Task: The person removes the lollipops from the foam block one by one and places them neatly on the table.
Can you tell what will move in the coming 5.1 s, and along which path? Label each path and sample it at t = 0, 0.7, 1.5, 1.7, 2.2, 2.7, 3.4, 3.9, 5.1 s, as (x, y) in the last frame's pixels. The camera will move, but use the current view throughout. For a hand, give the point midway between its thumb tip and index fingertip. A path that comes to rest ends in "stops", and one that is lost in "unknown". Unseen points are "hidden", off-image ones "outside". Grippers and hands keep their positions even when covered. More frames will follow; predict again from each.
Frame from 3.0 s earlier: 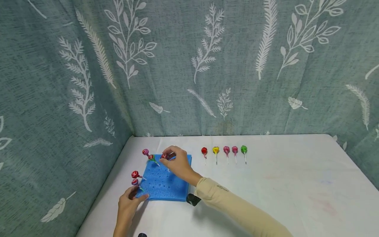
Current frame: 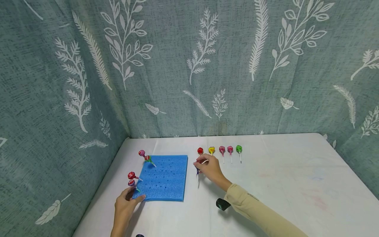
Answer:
purple-wrapped lollipop: (198, 164) (202, 168) (201, 171) stops
right hand: (191, 162) (194, 165) (194, 168) (194, 167) (194, 162) (186, 158) (168, 157) (158, 157) (139, 158)

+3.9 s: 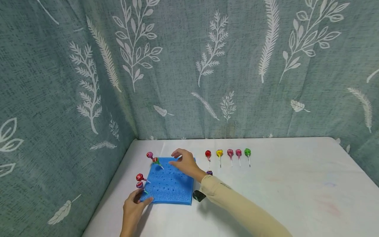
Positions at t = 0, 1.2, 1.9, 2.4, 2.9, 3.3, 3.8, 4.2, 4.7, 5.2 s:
green and red lollipop: (156, 160) (156, 160) (157, 162) (160, 161) (160, 155) (161, 153) (164, 151) (167, 149) (170, 148) (176, 149)
right hand: (166, 159) (148, 160) (149, 162) (152, 161) (153, 154) (155, 153) (157, 151) (160, 149) (163, 148) (169, 149)

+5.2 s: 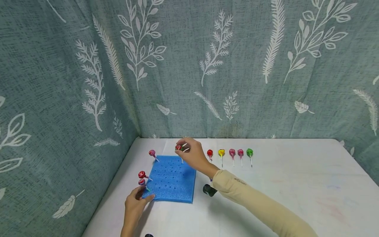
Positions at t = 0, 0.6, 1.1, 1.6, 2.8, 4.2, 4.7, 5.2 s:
green and red lollipop: (178, 147) (186, 150) (191, 151) (196, 152) (210, 158) (224, 172) (224, 174) (224, 176)
right hand: (172, 148) (179, 149) (184, 150) (189, 152) (203, 157) (217, 170) stops

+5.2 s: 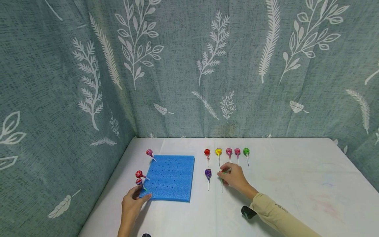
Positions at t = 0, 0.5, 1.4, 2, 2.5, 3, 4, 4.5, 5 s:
right hand: (214, 171) (213, 164) (190, 153) (179, 152) (171, 153) (161, 154) (148, 154) (139, 154) (143, 157)

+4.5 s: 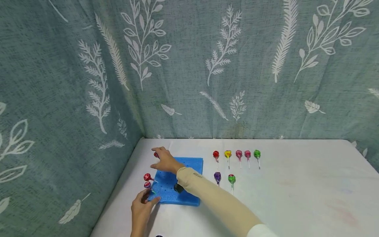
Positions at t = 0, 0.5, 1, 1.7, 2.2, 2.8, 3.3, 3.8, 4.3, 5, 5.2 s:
pink-wrapped lollipop: (156, 155) (159, 158) (164, 156) (166, 148) (173, 144) (182, 144) (188, 143) (194, 144) (198, 147) (207, 148) (209, 148)
right hand: (147, 156) (151, 159) (158, 156) (159, 148) (166, 145) (175, 144) (181, 143) (186, 144) (191, 146) (199, 147) (202, 148)

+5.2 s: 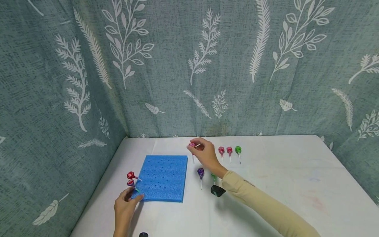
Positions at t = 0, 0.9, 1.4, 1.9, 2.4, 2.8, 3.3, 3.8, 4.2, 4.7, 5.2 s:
pink-wrapped lollipop: (192, 145) (206, 147) (213, 149) (216, 151) (219, 154) (221, 158) (223, 162) (224, 166) (225, 170) stops
right hand: (184, 145) (198, 146) (206, 147) (209, 150) (212, 152) (213, 155) (214, 160) (216, 164) (217, 168) (217, 172) (218, 171)

